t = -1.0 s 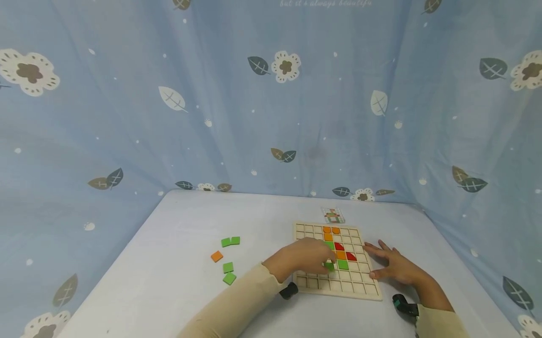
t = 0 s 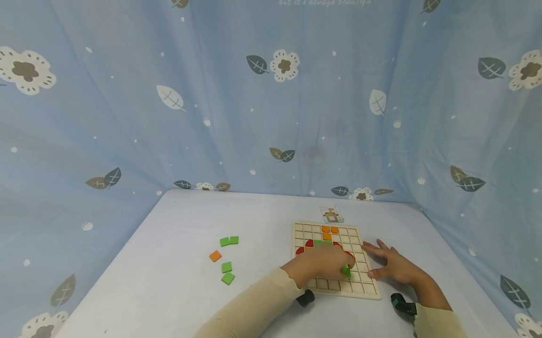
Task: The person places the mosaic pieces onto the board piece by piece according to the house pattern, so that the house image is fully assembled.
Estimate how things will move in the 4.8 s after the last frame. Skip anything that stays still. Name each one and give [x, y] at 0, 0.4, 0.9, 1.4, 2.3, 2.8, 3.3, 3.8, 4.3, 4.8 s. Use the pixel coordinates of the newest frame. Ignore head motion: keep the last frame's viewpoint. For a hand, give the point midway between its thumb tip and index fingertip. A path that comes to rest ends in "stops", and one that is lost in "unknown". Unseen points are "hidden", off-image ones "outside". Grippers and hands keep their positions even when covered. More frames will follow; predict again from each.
left hand: [347, 278] [346, 280] [343, 283] [343, 283] [311, 277] [290, 271] [259, 267] [238, 273] [225, 282] [220, 284]

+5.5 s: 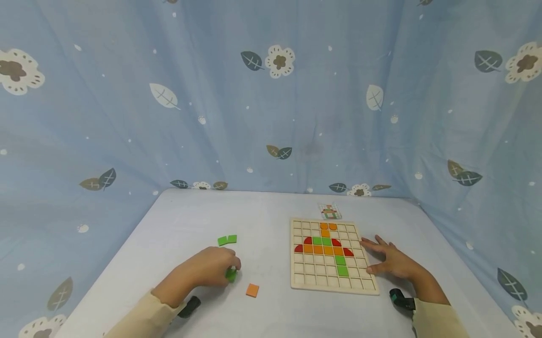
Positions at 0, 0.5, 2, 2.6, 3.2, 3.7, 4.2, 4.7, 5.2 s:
green square mosaic tile: [231, 275] [250, 266] [309, 270] [329, 274] [340, 272] [348, 276] [349, 280] stops
left hand: [229, 278] [249, 271] [309, 277] [333, 283] [342, 280] [351, 285] [350, 286] [346, 289] [343, 290]

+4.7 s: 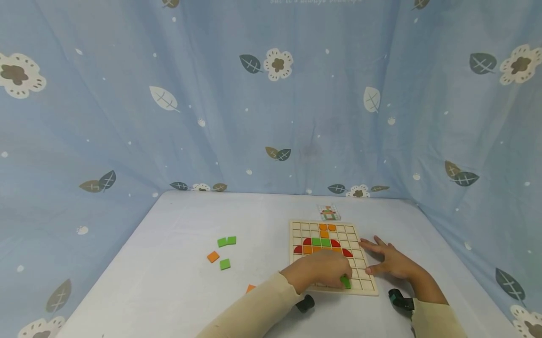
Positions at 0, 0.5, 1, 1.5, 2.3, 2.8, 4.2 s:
left hand: [345, 290] [342, 290] [341, 290] [341, 286] [307, 266] [282, 256] [233, 241]

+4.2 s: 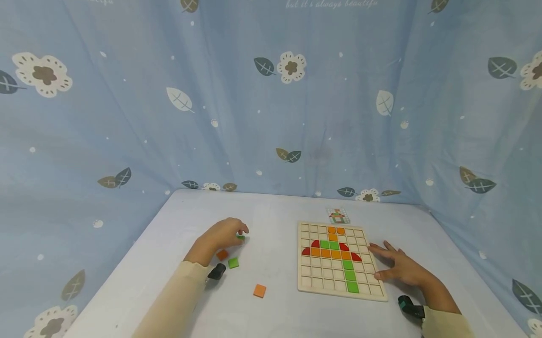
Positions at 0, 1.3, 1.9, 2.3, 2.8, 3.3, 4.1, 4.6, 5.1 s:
green square mosaic tile: [240, 237] [242, 237] [253, 235] [263, 236] [276, 239] [288, 244] [304, 250] [310, 252] [315, 258]
left hand: [242, 241] [241, 242] [253, 238] [262, 239] [275, 243] [287, 249] [303, 254] [308, 257] [315, 263]

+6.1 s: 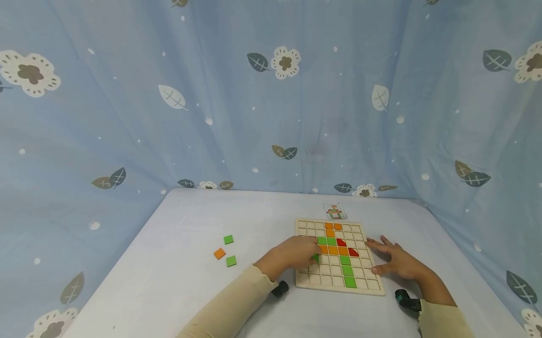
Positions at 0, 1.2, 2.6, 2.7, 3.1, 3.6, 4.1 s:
left hand: [316, 264] [297, 239] [238, 235] [234, 235] [229, 240] stops

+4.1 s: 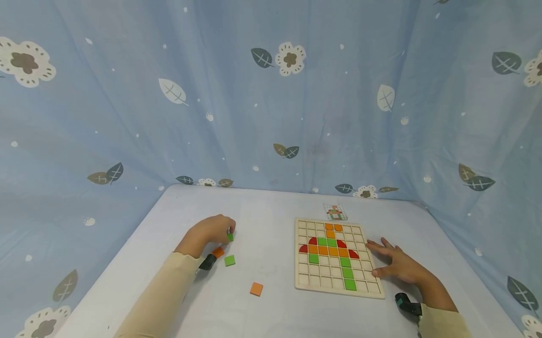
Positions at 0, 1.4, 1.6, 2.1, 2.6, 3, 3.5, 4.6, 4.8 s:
green square mosaic tile: [230, 238] [268, 240] [273, 241] [287, 246] [299, 251] [305, 257] [313, 263] [316, 268] [317, 269]
left hand: [225, 243] [266, 245] [271, 246] [285, 251] [297, 258] [302, 263] [312, 269] [313, 276] [313, 276]

